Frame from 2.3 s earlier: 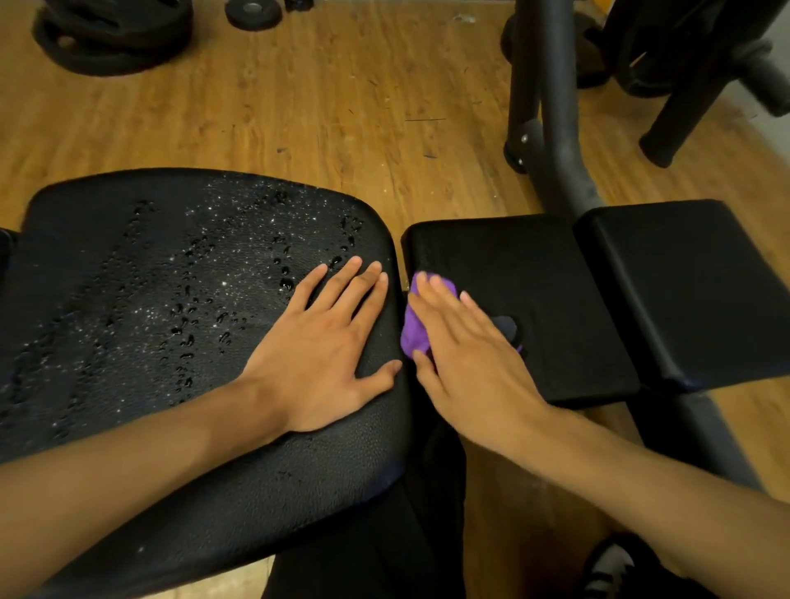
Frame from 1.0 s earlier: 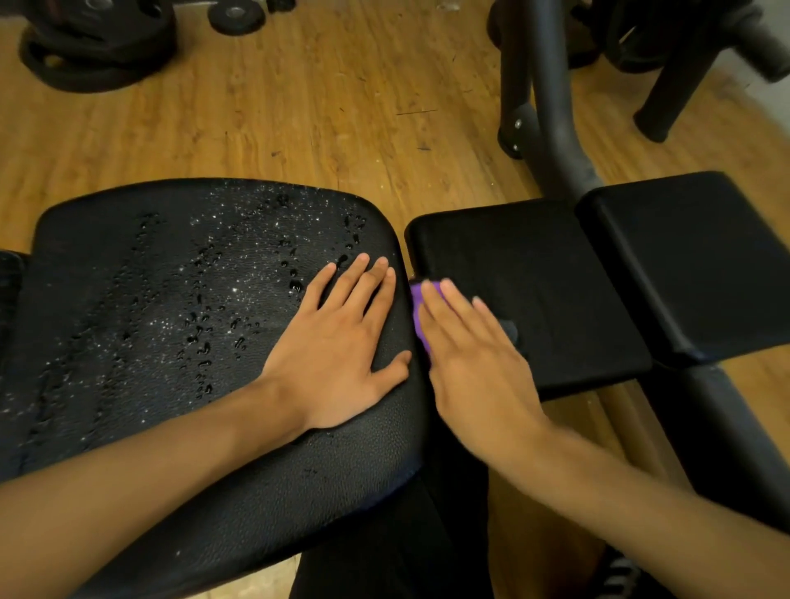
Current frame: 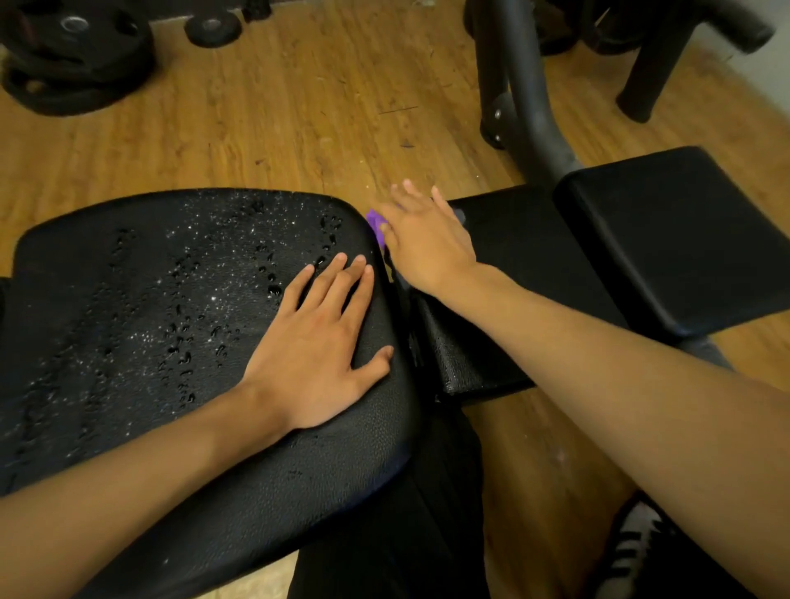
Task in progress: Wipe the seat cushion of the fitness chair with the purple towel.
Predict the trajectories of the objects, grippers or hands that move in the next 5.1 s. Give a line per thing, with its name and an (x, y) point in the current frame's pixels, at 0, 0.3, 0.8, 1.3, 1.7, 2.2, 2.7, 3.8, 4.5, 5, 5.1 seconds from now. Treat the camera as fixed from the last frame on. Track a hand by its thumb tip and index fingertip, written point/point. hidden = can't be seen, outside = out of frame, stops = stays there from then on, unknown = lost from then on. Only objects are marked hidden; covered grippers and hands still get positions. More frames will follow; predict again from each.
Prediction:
purple and dark gray towel: (380, 227) (418, 298) (468, 304) (522, 286) (513, 224) (497, 192) (467, 197) hidden (397, 217) (476, 206) (420, 207)
left hand: (390, 343)/(366, 264) (390, 345)/(365, 269) (387, 344)/(363, 270) (387, 346)/(363, 271) (387, 345)/(363, 273) (388, 348)/(364, 275) (391, 343)/(367, 274) (375, 362)/(351, 293) (374, 352)/(352, 294) (372, 350)/(352, 289) (371, 350)/(352, 286)
right hand: (392, 222)/(375, 188) (426, 347)/(405, 292) (499, 340)/(459, 278) (509, 344)/(505, 277) (484, 256)/(507, 212) (480, 197)/(487, 177) (454, 197)/(448, 200) (408, 195)/(423, 224) (375, 208)/(389, 230) (382, 204)/(394, 223) (408, 203)/(415, 216)

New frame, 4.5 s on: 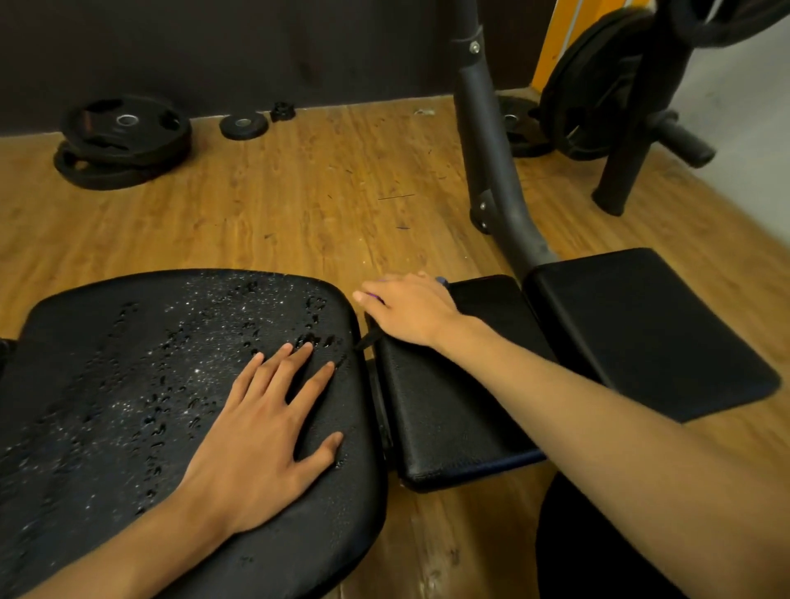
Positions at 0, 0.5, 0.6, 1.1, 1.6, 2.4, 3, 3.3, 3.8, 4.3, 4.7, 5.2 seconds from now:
purple and dark gray towel: (375, 300) (447, 294) (397, 292) (425, 294) (452, 295) (421, 285) (435, 288) (443, 289) (419, 292) (395, 295) (376, 298) (367, 360)
left hand: (340, 431)/(327, 371) (339, 429)/(327, 366) (337, 428)/(327, 363) (338, 428)/(329, 358) (340, 424)/(330, 361) (337, 425)/(326, 360) (337, 423)/(329, 357) (336, 419)/(328, 352) (337, 419)/(329, 354) (336, 419)/(327, 357) (337, 417)/(327, 354) (337, 418)/(326, 350)
right hand: (355, 293)/(368, 311) (362, 288)/(373, 304) (385, 289)/(393, 299) (350, 284)/(362, 313) (373, 279)/(389, 303) (427, 275)/(430, 298) (424, 274)/(437, 301) (355, 275)/(387, 308) (467, 258)/(473, 285) (454, 269)/(465, 297) (373, 308)/(372, 289) (362, 367)/(345, 312)

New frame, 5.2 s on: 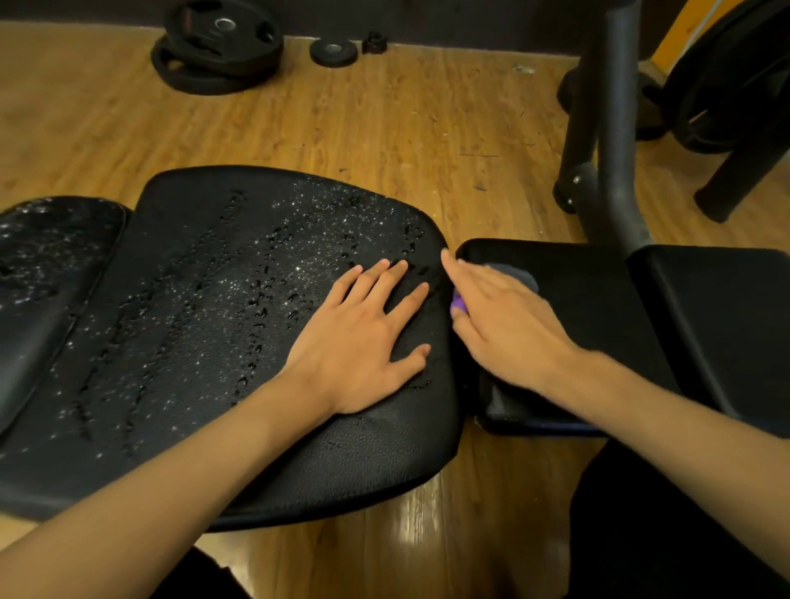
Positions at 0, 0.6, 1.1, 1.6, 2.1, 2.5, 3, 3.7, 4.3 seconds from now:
purple and dark gray towel: (462, 298) (461, 318) (514, 309) (461, 302) (461, 300) (470, 346) (481, 411) (502, 354) (431, 444)
left hand: (430, 343)/(424, 278) (430, 341)/(425, 276) (430, 340)/(425, 276) (429, 339)/(422, 279) (428, 340)/(420, 281) (428, 340)/(420, 283) (426, 341)/(420, 281) (332, 407)/(367, 348) (139, 487)/(241, 429)
right hand: (455, 303)/(450, 244) (461, 304)/(449, 246) (462, 351)/(451, 289) (461, 295)/(447, 261) (466, 290)/(466, 294) (475, 336)/(471, 331) (482, 407)/(472, 398) (446, 390)/(512, 331) (436, 434)/(454, 451)

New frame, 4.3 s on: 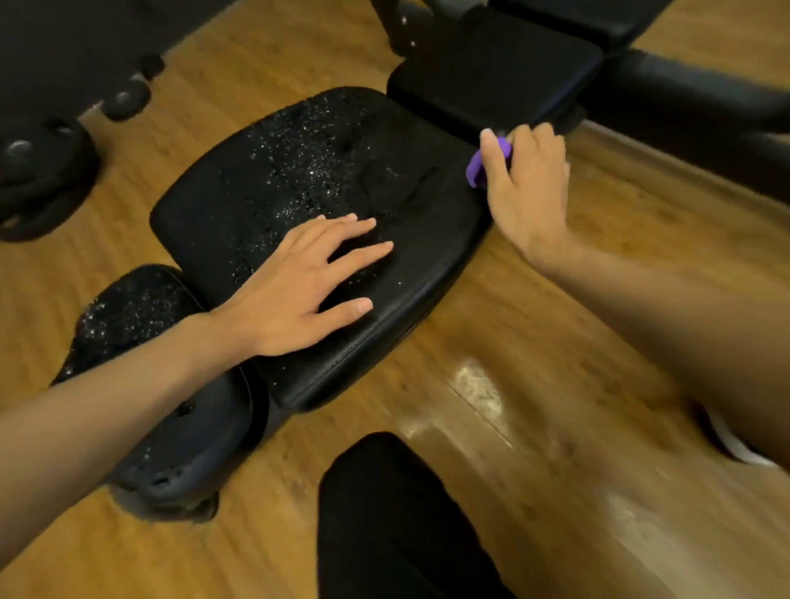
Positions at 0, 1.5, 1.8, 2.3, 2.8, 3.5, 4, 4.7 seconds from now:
purple and dark gray towel: (486, 162) (496, 188) (475, 252) (469, 245) (484, 221) (452, 263) (456, 270) (458, 244)
left hand: (372, 294)/(386, 241) (393, 297)/(392, 249) (396, 296)/(394, 248) (394, 293)/(392, 248) (393, 290)/(392, 246) (388, 285)/(388, 247) stops
right hand: (485, 139)/(501, 161) (493, 183)/(510, 154) (459, 252)/(495, 226) (450, 248)/(484, 223) (469, 219)/(498, 197) (432, 261)/(470, 233) (442, 265)/(481, 242) (435, 249)/(464, 214)

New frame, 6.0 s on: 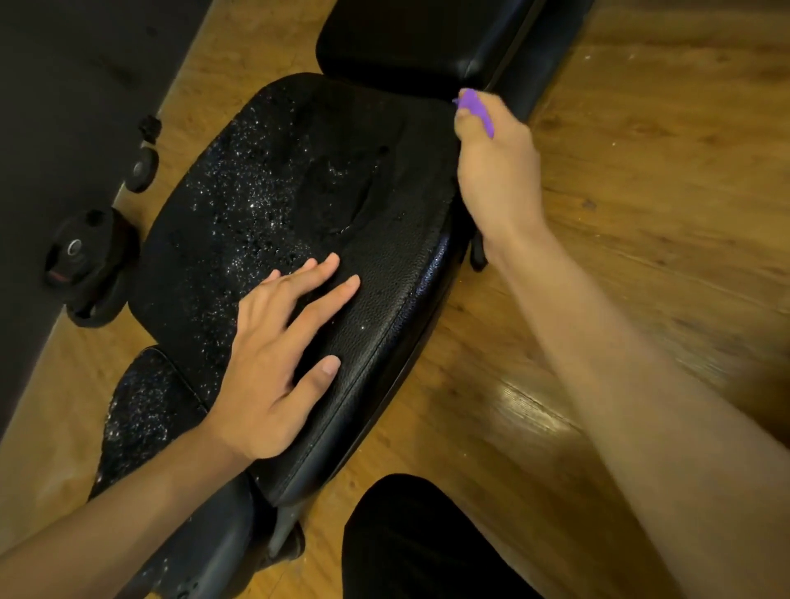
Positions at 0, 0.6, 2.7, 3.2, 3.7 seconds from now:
purple and dark gray towel: (475, 116) (462, 180) hidden hidden (307, 445)
left hand: (340, 337)/(347, 277) (337, 339)/(349, 276) (328, 362)/(346, 293) (329, 366)/(348, 293) (311, 357)/(342, 302)
right hand: (467, 112)/(462, 86) (444, 191)/(485, 133) unknown

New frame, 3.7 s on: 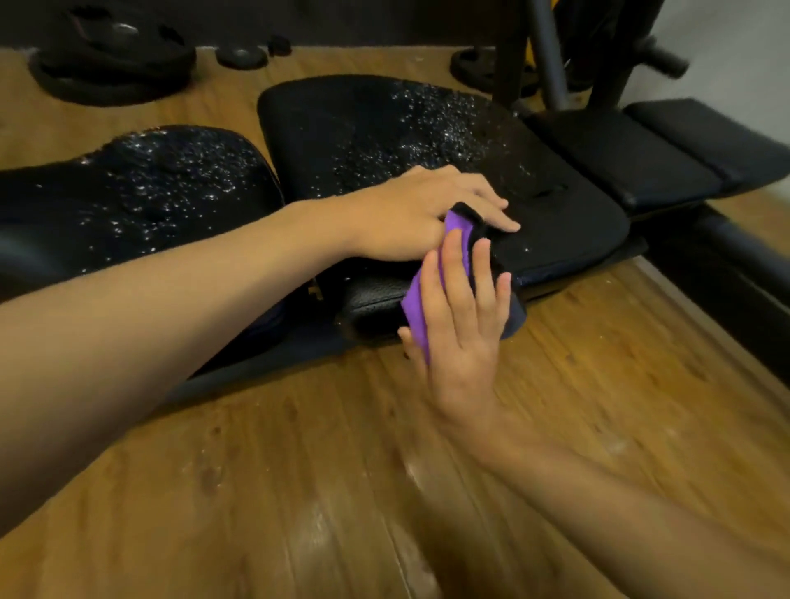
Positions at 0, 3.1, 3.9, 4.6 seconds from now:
purple and dark gray towel: (447, 282) hidden (574, 251) (588, 245)
left hand: (484, 235)/(516, 228) (492, 244)/(502, 220) stops

